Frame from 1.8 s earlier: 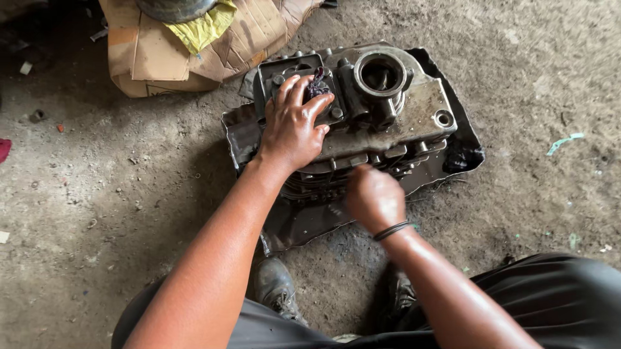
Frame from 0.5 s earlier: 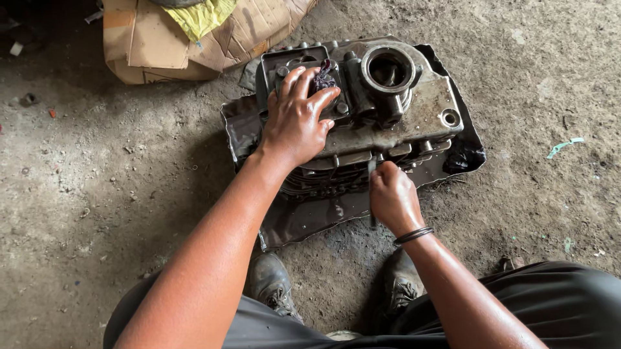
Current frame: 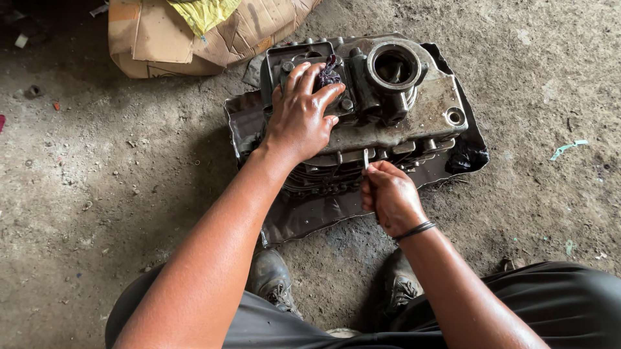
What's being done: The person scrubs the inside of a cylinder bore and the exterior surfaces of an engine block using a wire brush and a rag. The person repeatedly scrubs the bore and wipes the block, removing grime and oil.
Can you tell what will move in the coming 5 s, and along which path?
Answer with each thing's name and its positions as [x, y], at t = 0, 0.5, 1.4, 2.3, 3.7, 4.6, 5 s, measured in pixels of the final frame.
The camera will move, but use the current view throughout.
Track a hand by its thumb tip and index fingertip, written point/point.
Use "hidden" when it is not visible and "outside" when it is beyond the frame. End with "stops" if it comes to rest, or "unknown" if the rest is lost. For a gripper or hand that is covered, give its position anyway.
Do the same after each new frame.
small metal wire brush: [367, 173] [353, 182] [376, 163] hidden [413, 148] stops
right hand: [370, 165]/[366, 173] [364, 164]/[357, 174] [378, 164]/[373, 179] [358, 169]/[352, 172] [408, 153]/[411, 168] [413, 152]/[410, 165] [416, 145]/[418, 161]

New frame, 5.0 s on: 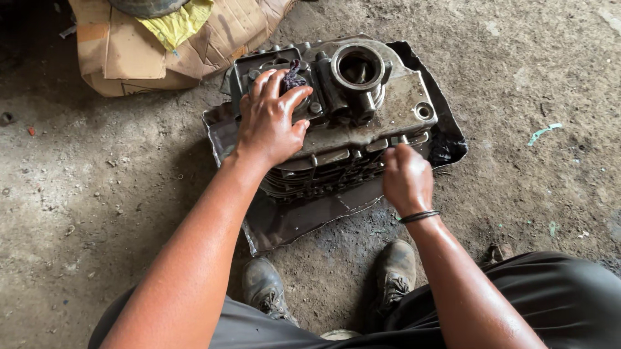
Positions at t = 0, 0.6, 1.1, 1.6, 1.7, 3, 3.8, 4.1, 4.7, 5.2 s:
small metal wire brush: [390, 145] [387, 147] [379, 148] [394, 144] [391, 144] [389, 152] hidden hidden [373, 150] [379, 147]
right hand: [389, 145]/[393, 159] [380, 148]/[382, 165] [376, 154]/[375, 172] [388, 148]/[388, 165] [389, 147]/[389, 165] [391, 149]/[389, 161] [386, 147]/[385, 153] [385, 158]/[380, 161] [378, 151]/[381, 155] [382, 153]/[384, 158]

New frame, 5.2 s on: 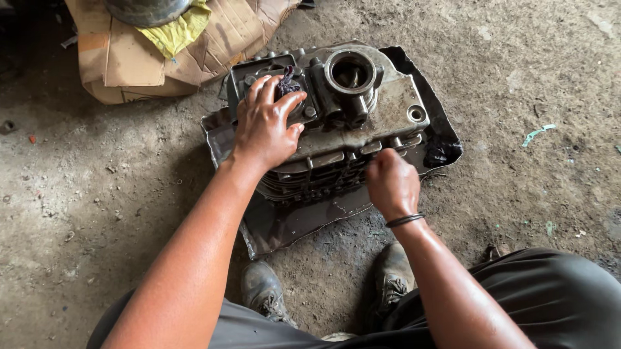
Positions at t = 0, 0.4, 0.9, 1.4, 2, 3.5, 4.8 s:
small metal wire brush: [377, 149] [381, 148] hidden hidden [386, 146] [392, 116] [379, 119]
right hand: [380, 155]/[382, 160] [383, 151]/[384, 154] [381, 149]/[381, 156] [377, 152]/[380, 154] [383, 149]/[386, 152] [384, 116]/[407, 109] [379, 114]/[407, 115]

